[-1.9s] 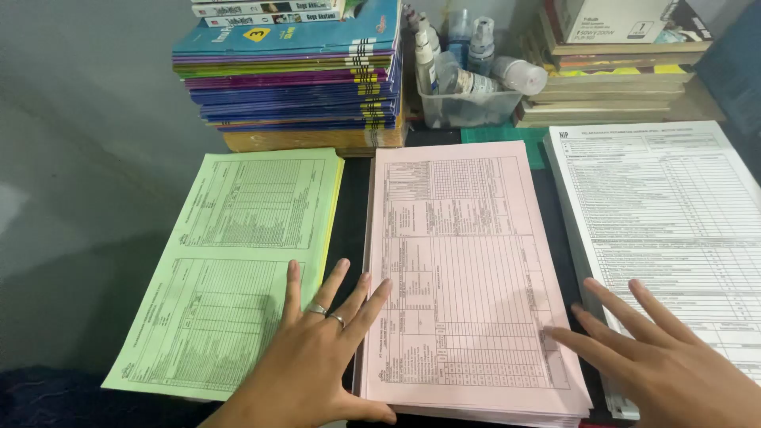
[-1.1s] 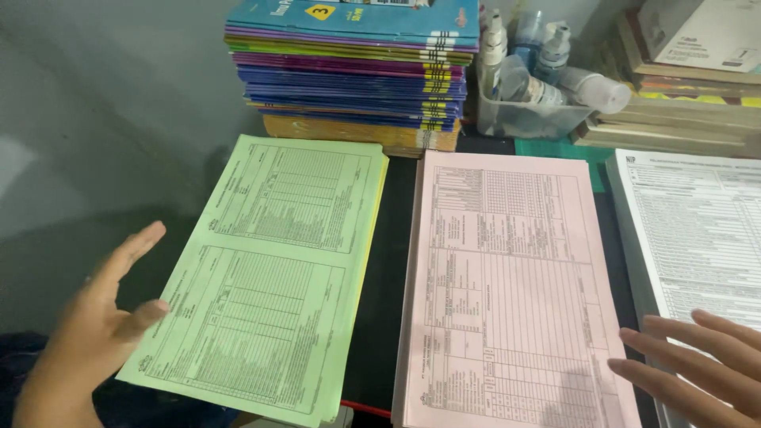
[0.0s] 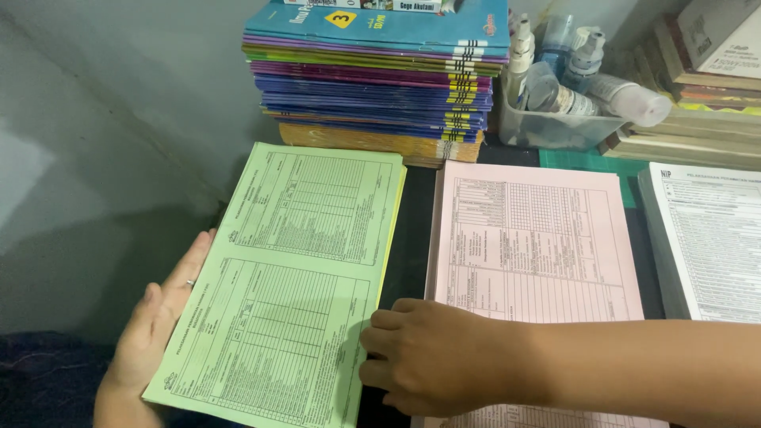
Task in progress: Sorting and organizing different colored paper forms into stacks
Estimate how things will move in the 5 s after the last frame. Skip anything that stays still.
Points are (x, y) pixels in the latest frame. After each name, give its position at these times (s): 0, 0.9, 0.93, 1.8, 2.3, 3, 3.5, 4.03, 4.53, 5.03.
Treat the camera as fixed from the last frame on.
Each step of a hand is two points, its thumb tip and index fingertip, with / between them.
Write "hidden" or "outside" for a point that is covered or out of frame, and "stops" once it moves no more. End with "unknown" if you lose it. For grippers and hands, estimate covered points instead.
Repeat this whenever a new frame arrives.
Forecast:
left hand: (151, 281)/(213, 236) (227, 297)/(207, 234) (227, 297)/(207, 234) (226, 299)/(208, 237) (190, 286)/(206, 239) (224, 300)/(204, 240) (225, 298)/(204, 237) (225, 296)/(204, 237) (222, 295)/(166, 218) outside/(462, 400)
right hand: (382, 399)/(387, 373) (409, 195)/(420, 192) (409, 189)/(421, 189) (421, 174)/(426, 177) (413, 265)/(424, 272) (364, 423)/(342, 346) (393, 241)/(378, 183) (412, 173)/(391, 173) (633, 336)/(621, 278) outside

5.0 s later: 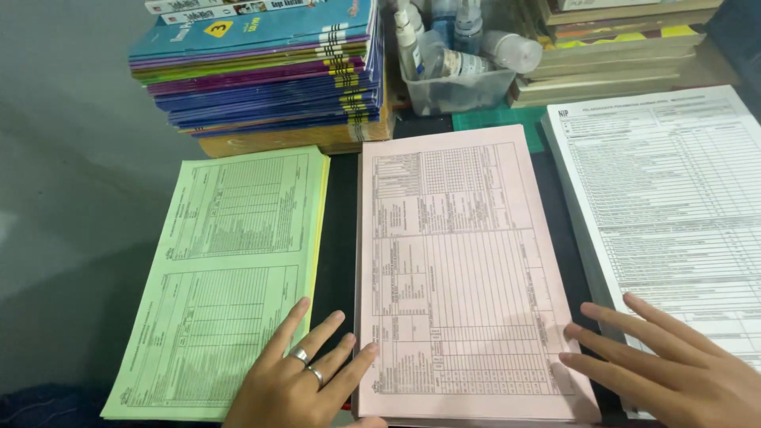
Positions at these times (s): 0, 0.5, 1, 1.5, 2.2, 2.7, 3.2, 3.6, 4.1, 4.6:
light green form sheet: hidden hidden hidden outside outside outside (726, 223) (439, 215) (220, 287) (195, 286)
left hand: (388, 424)/(372, 352) (371, 389)/(370, 368) (383, 413)/(368, 329) (460, 299)/(490, 295) (533, 219)/(546, 215) (615, 298)/(626, 279) (624, 348)/(587, 224) (360, 257)/(368, 229) (157, 290)/(185, 246) (124, 295)/(110, 237)

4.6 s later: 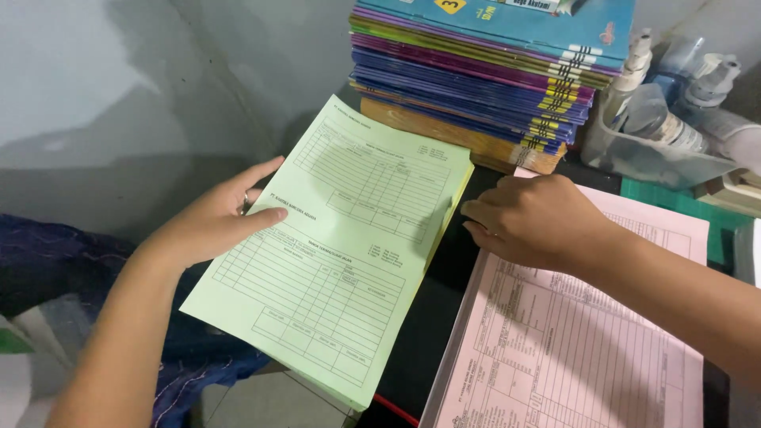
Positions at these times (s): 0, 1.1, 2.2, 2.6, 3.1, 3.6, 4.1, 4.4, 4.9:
left hand: (283, 222)/(282, 161) (315, 224)/(299, 166) (295, 225)/(297, 165) (296, 230)/(285, 166) (407, 285)/(436, 211) (490, 239)/(514, 207) (516, 250)/(521, 204) (513, 247)/(519, 203) (456, 324)/(477, 282)
right hand: (470, 225)/(489, 223) (453, 272)/(465, 278) (489, 182)/(498, 188) (519, 197)/(525, 191) (759, 364)/(741, 309) (747, 353)/(725, 272) (714, 343)/(695, 266) (699, 344)/(694, 271) outside/(691, 380)

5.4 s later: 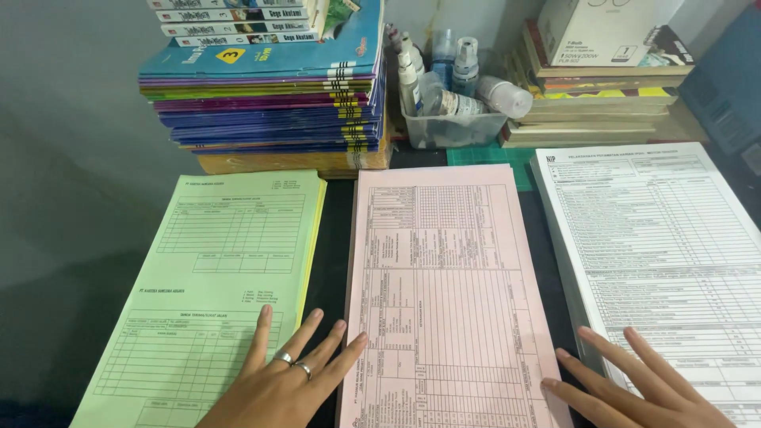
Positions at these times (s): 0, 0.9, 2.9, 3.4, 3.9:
stack of pink forms: (449, 295) (448, 293) (526, 226) stops
left hand: outside/(366, 337) outside/(365, 340) (472, 296)/(497, 254) (347, 281)/(455, 255) (319, 262)/(383, 262)
right hand: outside/(543, 381) outside/(544, 383) outside outside outside

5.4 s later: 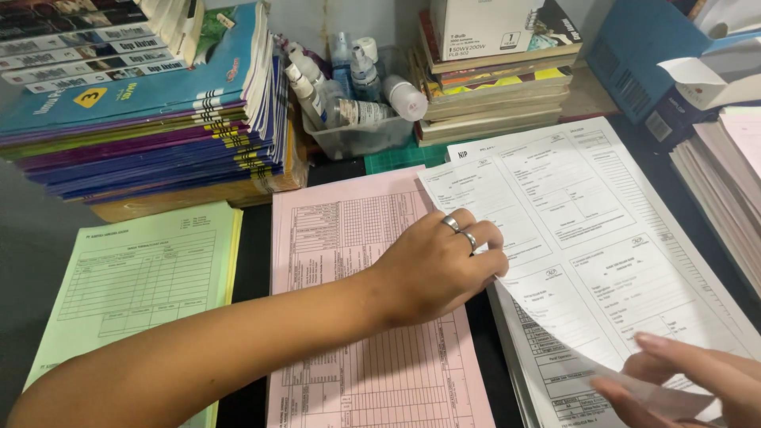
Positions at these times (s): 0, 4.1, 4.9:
left hand: (483, 262)/(490, 268) (465, 245)/(525, 142) (461, 240)/(498, 138)
right hand: (636, 348)/(610, 357) (678, 301)/(709, 294) (690, 290)/(747, 282)

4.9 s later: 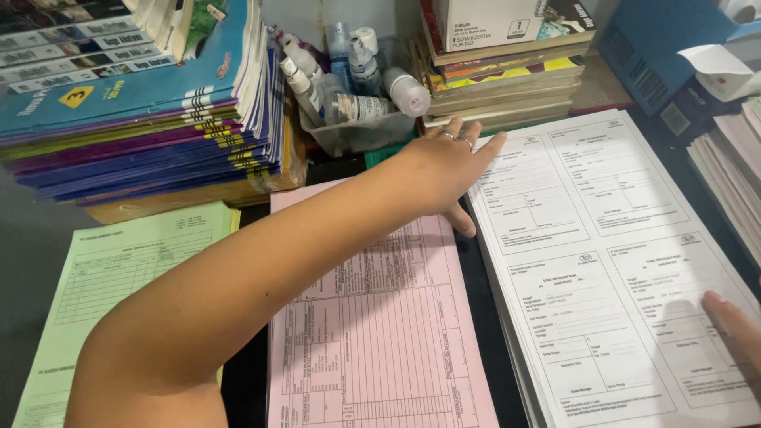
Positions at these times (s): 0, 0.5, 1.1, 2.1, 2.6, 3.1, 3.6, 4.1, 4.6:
white four-panel form sheet: (604, 256) (584, 252) stops
left hand: (462, 241)/(500, 133) (329, 297)/(337, 213) (282, 319)/(267, 248) (291, 334)/(265, 252) (300, 366)/(266, 255) outside/(278, 269) outside/(281, 274) outside/(276, 272) outside/(273, 269)

